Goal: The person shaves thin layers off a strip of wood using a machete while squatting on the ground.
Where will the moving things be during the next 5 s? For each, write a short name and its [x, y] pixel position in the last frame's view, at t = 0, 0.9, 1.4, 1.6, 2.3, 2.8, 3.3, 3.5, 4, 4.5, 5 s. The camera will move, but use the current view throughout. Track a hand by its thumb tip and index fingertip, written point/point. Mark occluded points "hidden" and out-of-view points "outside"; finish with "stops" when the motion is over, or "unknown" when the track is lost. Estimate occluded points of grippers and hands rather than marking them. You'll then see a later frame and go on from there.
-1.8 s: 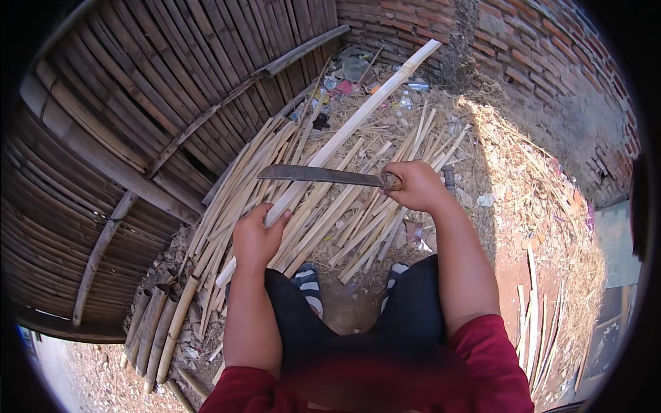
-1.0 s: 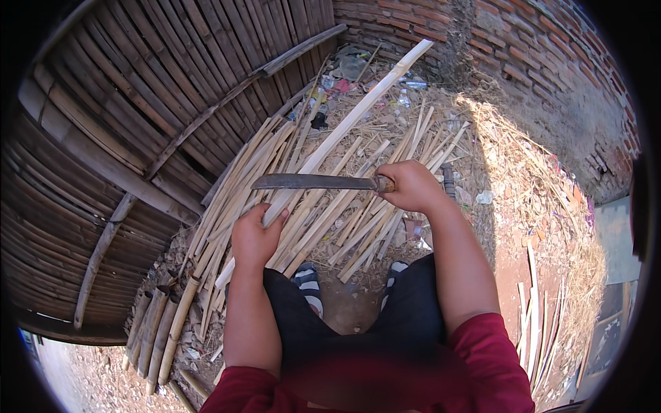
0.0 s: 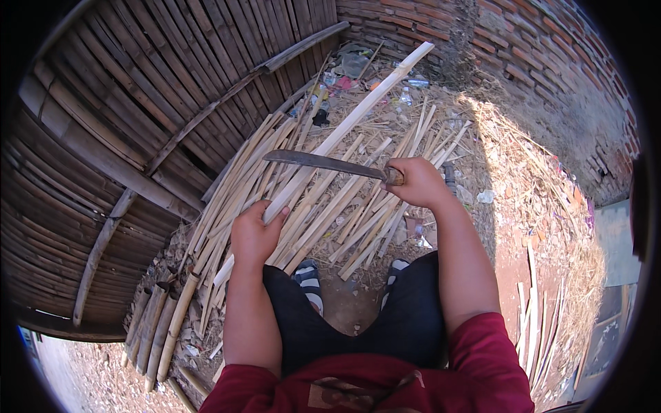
machete with wooden handle: [334, 164] [348, 146] [344, 152] [340, 157] [333, 162] [417, 117] [361, 136] [404, 112] [367, 135] [340, 157] [395, 117]
left hand: [284, 210]/[270, 206] [286, 210]/[270, 205] [289, 211]/[274, 207] [285, 210]/[271, 205] [287, 210]/[274, 206] [286, 209]/[272, 206] [294, 211]/[273, 204] [290, 210]/[275, 202] [283, 208]/[270, 198] [285, 209]/[272, 196] [288, 207]/[273, 193]
right hand: [384, 187]/[390, 175] [396, 177]/[400, 162] [396, 178]/[398, 166] [396, 177]/[397, 165] [387, 183]/[393, 171] [426, 156]/[436, 148] [404, 172]/[410, 157] [426, 157]/[436, 146] [407, 172]/[413, 157] [391, 184]/[396, 165] [417, 159]/[427, 149]

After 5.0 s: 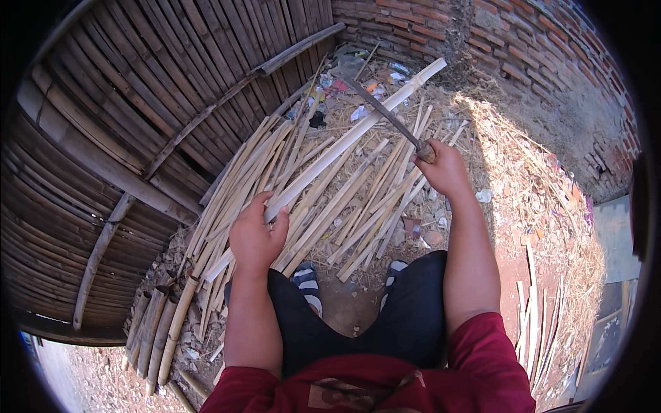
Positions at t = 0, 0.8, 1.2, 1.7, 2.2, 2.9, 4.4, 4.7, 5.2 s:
machete with wooden handle: [390, 118] [349, 146] [369, 129] [325, 173] [359, 138] [371, 128] [363, 135] [331, 165] [339, 160]
right hand: [413, 160]/[423, 149] [394, 179]/[399, 164] [403, 170]/[410, 156] [380, 195]/[383, 181] [399, 176]/[406, 163] [405, 172]/[413, 159] [400, 175]/[406, 163] [383, 191]/[387, 175] [384, 193]/[386, 176]

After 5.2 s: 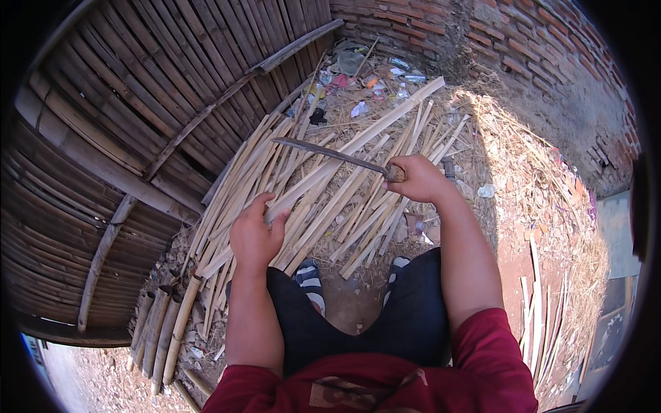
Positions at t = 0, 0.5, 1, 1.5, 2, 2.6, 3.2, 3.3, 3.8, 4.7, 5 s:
machete with wooden handle: [340, 156] [403, 112] [337, 155] [335, 161] [409, 110] [399, 114] [314, 173] [341, 142] [310, 178] [319, 164] [400, 102]
right hand: [386, 188]/[388, 172] [420, 159]/[431, 149] [387, 184]/[393, 169] [384, 190]/[390, 176] [418, 158]/[430, 151] [412, 161]/[421, 153] [369, 188]/[379, 175] [385, 174]/[394, 162] [369, 189]/[374, 174] [375, 181]/[382, 168] [417, 150]/[426, 141]

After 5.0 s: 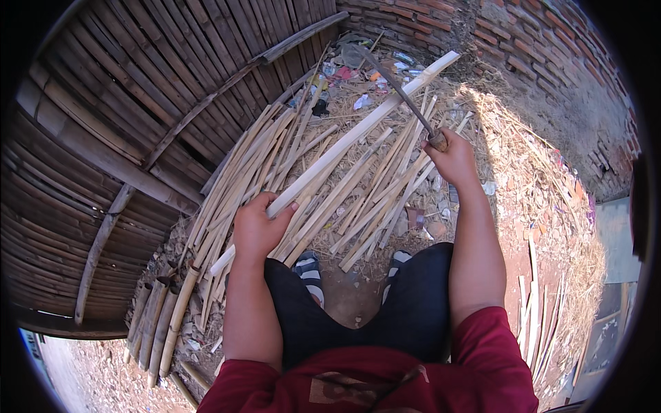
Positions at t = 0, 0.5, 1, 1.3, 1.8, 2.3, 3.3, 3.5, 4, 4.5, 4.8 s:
machete with wooden handle: [404, 96] [380, 111] [320, 166] [405, 108] [310, 174] [355, 123] [316, 171] [409, 97] [326, 158] [354, 122] [317, 156]
right hand: [419, 145]/[429, 136] [409, 157]/[417, 144] [378, 185]/[385, 168] [415, 150]/[425, 143] [371, 185]/[376, 169] [393, 165]/[402, 154] [379, 184]/[384, 170] [422, 147]/[431, 141] [384, 174]/[393, 161] [393, 165]/[399, 151] [374, 176]/[381, 165]

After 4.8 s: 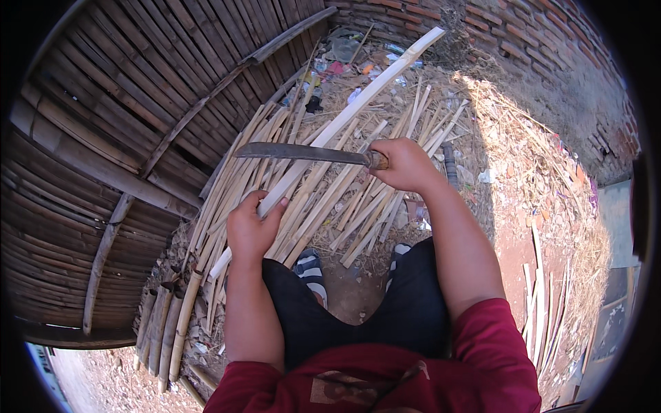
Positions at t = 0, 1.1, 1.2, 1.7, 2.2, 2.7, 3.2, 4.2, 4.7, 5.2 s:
machete with wooden handle: [311, 153] [396, 102] [357, 110] [372, 101] [311, 164] [338, 129] [385, 94] [312, 161] [358, 107] [369, 103]
right hand: [370, 170]/[377, 158] [403, 145]/[411, 138] [390, 157]/[398, 146] [403, 148]/[412, 138] [370, 178]/[374, 162] [385, 163]/[392, 148] [406, 144]/[416, 132] [373, 179]/[375, 160] [397, 154]/[405, 140] [400, 150]/[410, 140]

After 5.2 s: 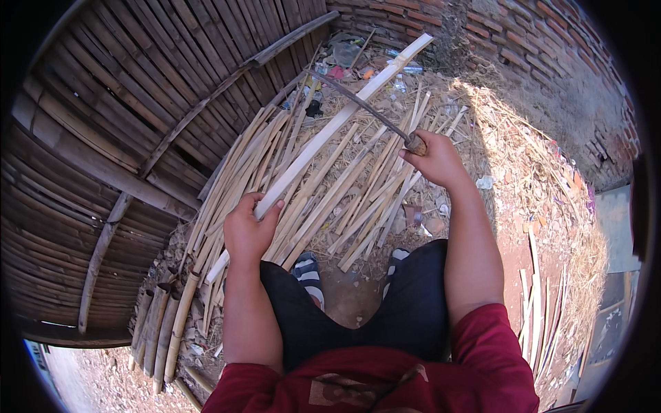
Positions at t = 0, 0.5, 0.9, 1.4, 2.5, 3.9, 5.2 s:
machete with wooden handle: [370, 109] [330, 148] [355, 120] [378, 102] [338, 143] [330, 145] [396, 105]
long pale bamboo strip: [313, 147] [314, 146] [316, 147] [313, 150] [323, 154] stops
right hand: [399, 156]/[409, 146] [385, 174]/[387, 155] [395, 161]/[402, 146] [407, 150]/[414, 140] [392, 168]/[398, 152] [386, 165]/[392, 152] [413, 148]/[423, 140]

